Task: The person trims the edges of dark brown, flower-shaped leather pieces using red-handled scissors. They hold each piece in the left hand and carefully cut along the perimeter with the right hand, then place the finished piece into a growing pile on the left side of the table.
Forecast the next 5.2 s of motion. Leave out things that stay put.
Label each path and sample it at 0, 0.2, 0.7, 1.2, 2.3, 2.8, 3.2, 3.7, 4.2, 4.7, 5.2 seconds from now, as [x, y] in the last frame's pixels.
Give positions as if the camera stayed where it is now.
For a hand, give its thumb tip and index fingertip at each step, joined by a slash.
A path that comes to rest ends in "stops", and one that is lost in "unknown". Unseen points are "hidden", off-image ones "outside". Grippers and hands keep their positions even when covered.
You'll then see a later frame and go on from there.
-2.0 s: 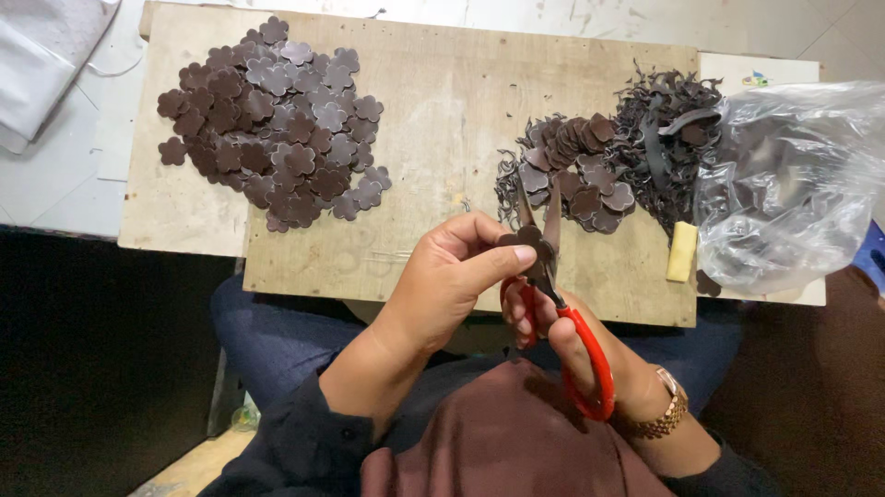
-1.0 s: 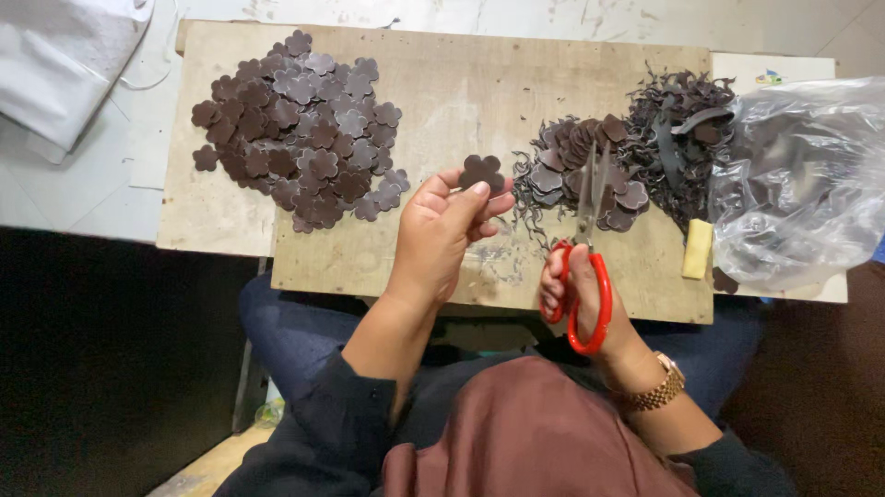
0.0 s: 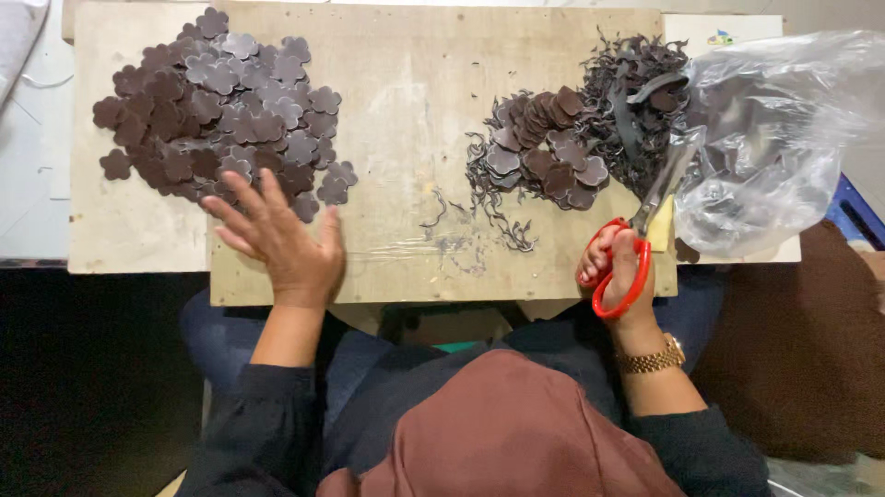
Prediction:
red-handled scissors: [637, 225] [653, 217] [644, 220] [655, 223] [668, 221] [667, 219] [669, 224] [664, 223] [656, 230] stops
brown pentagonal leather piece: [506, 138] [506, 138] [506, 138] [496, 156] [405, 198] [430, 187] [445, 165] [495, 161] [553, 254] [502, 167] [525, 109]
thin leather trimmings: [501, 221] [501, 221] [523, 227] [528, 228] [528, 228] [528, 228] [528, 228] [528, 228] [517, 206] [524, 197] [528, 197]
left hand: [341, 210]/[267, 170] [449, 252]/[389, 178] [514, 174]/[474, 136] [504, 178]/[480, 143] [368, 146]/[463, 153] [426, 182]/[454, 156] [452, 169]/[453, 165] [504, 169]/[502, 159] [554, 264]/[556, 257] [500, 175]/[496, 163] [530, 102]/[515, 76]
right hand: [632, 230]/[605, 246] [655, 220]/[616, 234] [620, 217]/[603, 234] [630, 215]/[612, 231] [642, 212]/[626, 229] [640, 214]/[626, 229] [632, 216]/[618, 233] [624, 221]/[613, 242] [615, 227]/[610, 244] stops

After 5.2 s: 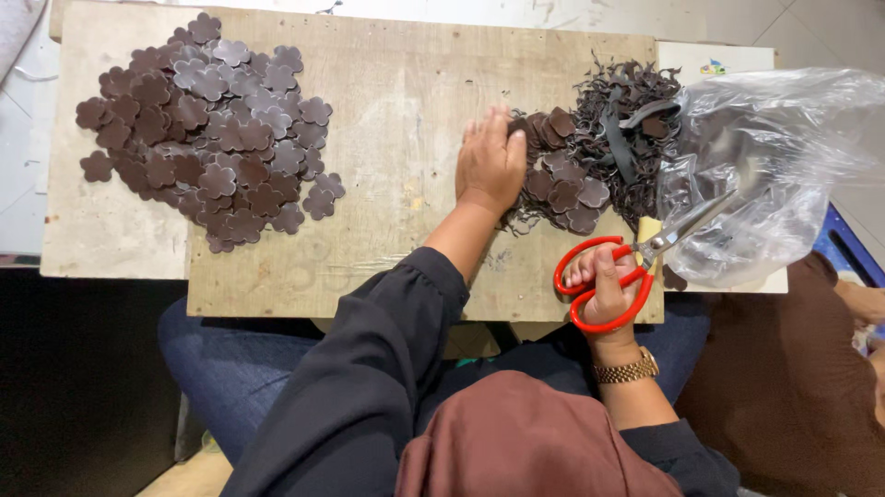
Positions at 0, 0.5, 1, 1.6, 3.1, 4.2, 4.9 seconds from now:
red-handled scissors: [642, 253] [645, 257] [643, 271] [637, 282] [519, 237] [519, 286] [520, 285]
brown pentagonal leather piece: [517, 128] [448, 157] [482, 98] [566, 135] [437, 189] [493, 208] [500, 211]
left hand: [524, 121]/[510, 94] [452, 161]/[440, 144] [482, 94]/[474, 86] [569, 133]/[569, 103] [422, 187]/[446, 179] [486, 219]/[482, 210] [494, 220]/[485, 215]
right hand: [603, 248]/[597, 265] [602, 256]/[597, 273] [600, 269]/[595, 287] [592, 275]/[587, 293] [477, 249]/[490, 240] [532, 337]/[480, 304] [543, 323]/[494, 316]

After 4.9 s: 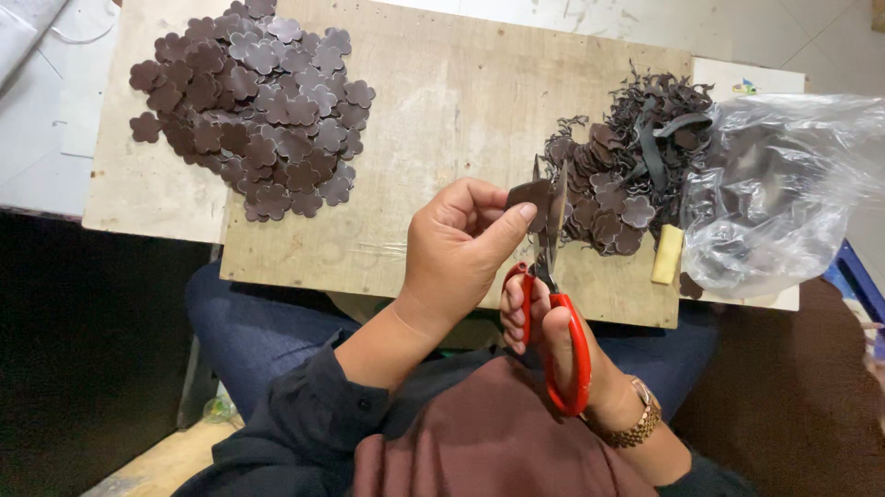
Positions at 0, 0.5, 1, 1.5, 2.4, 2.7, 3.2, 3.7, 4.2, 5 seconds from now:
brown pentagonal leather piece: [531, 204] [529, 204] [529, 212] [525, 212] [526, 230] [533, 235] [537, 237] [527, 235] [531, 234] [514, 232]
left hand: [525, 212]/[516, 207] [521, 212]/[514, 206] [522, 221]/[515, 217] [520, 218]/[512, 215] [528, 239]/[521, 234] [529, 239]/[529, 239] [530, 240]/[530, 239] [522, 237]/[521, 237] [528, 236]/[520, 243] [509, 229]/[504, 236]
right hand: [568, 313]/[514, 306] [554, 303]/[520, 313] [551, 315]/[517, 312] [550, 306]/[524, 313] [564, 311]/[517, 316] [574, 319]/[507, 316] [563, 306]/[515, 316] [558, 308]/[529, 316] [554, 301]/[528, 314] [551, 304]/[523, 320]

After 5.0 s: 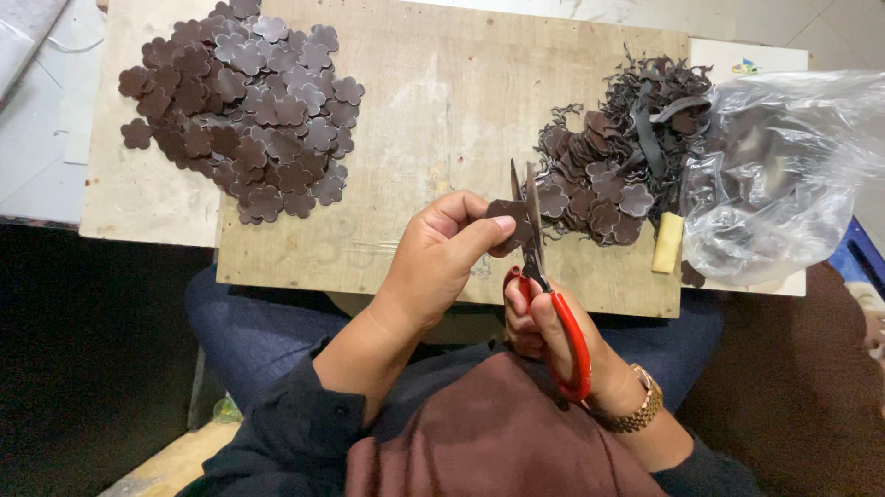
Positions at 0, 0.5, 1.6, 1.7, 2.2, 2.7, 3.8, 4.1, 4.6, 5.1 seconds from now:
red-handled scissors: [536, 276] [530, 275] [517, 276] [517, 275] [536, 258] [564, 233] [550, 215] [546, 218] [540, 223] [547, 219]
brown pentagonal leather piece: [509, 225] [492, 210] [472, 202] [472, 201] [476, 203] [459, 209] [518, 181] [514, 181] [510, 181] [507, 183]
left hand: [504, 223]/[500, 230] [491, 208]/[494, 209] [474, 206]/[475, 206] [473, 208]/[477, 204] [472, 209]/[479, 206] [459, 217]/[453, 203] [521, 180]/[522, 153] [519, 181]/[520, 155] [518, 180]/[518, 157] [512, 182]/[513, 162]
right hand: [548, 297]/[522, 314] [536, 294]/[520, 316] [512, 292]/[507, 315] [511, 291]/[507, 316] [540, 273]/[510, 291] [578, 243]/[534, 259] [521, 216]/[514, 239] [514, 225]/[511, 239] [508, 230]/[497, 239] [514, 224]/[506, 235]

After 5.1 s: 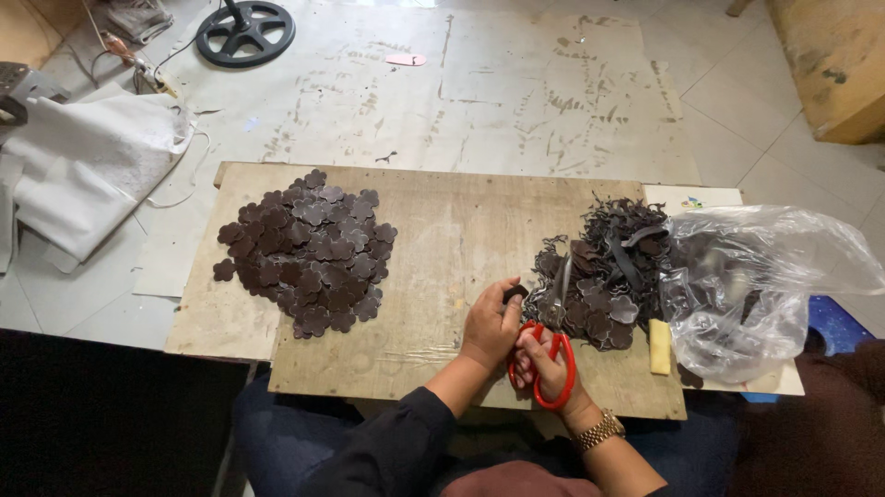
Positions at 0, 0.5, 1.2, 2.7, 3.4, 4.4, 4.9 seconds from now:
red-handled scissors: [553, 324] [555, 326] [554, 321] [550, 335] [546, 371] [544, 367] [508, 360]
brown pentagonal leather piece: [514, 294] [510, 296] [518, 295] [491, 279] [516, 296] [523, 296] [482, 297]
left hand: [519, 293]/[518, 276] [517, 290]/[515, 281] [525, 290]/[523, 277] [492, 285]/[496, 283] [514, 304]/[510, 291] [521, 310]/[510, 295] [481, 309]/[468, 292]
right hand: [524, 330]/[518, 340] [520, 327]/[522, 341] [522, 321]/[521, 335] [525, 368]/[517, 348] [531, 414]/[510, 373] [537, 392]/[510, 385] [500, 395]/[483, 378]

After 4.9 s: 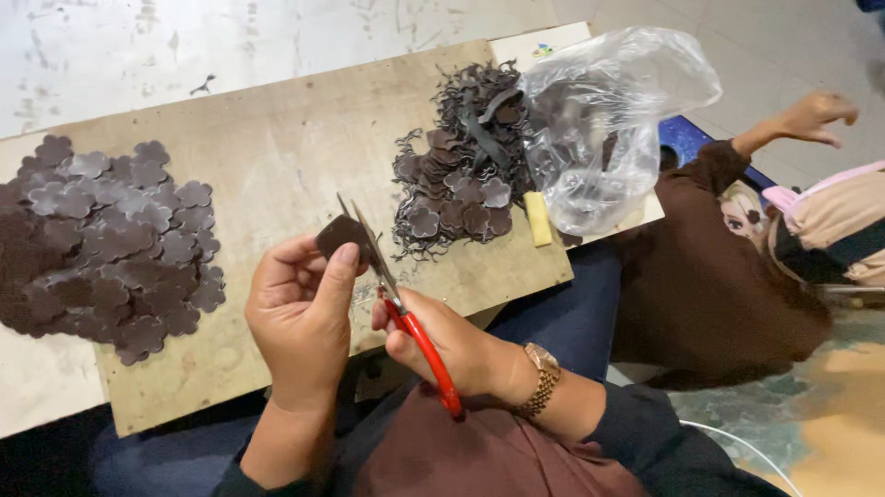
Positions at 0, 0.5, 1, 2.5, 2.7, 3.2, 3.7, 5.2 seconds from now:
red-handled scissors: [394, 300] [400, 304] [425, 303] [427, 305] [427, 305] [430, 303] [429, 299] [436, 311]
brown pentagonal leather piece: [343, 240] [349, 244] [373, 245] [371, 244] [380, 248] [378, 249] [383, 248] [389, 270]
left hand: [345, 254]/[325, 240] [352, 257]/[335, 244] [374, 257]/[367, 246] [368, 258]/[356, 250] [378, 263]/[368, 259] [376, 259]/[367, 258] [376, 258]/[373, 255] [390, 279]/[388, 279]
right hand: [390, 345]/[379, 324] [399, 354]/[380, 324] [425, 350]/[396, 322] [434, 334]/[418, 334] [438, 340]/[408, 330] [440, 332]/[417, 335] [445, 339]/[410, 332] [452, 345]/[401, 319]

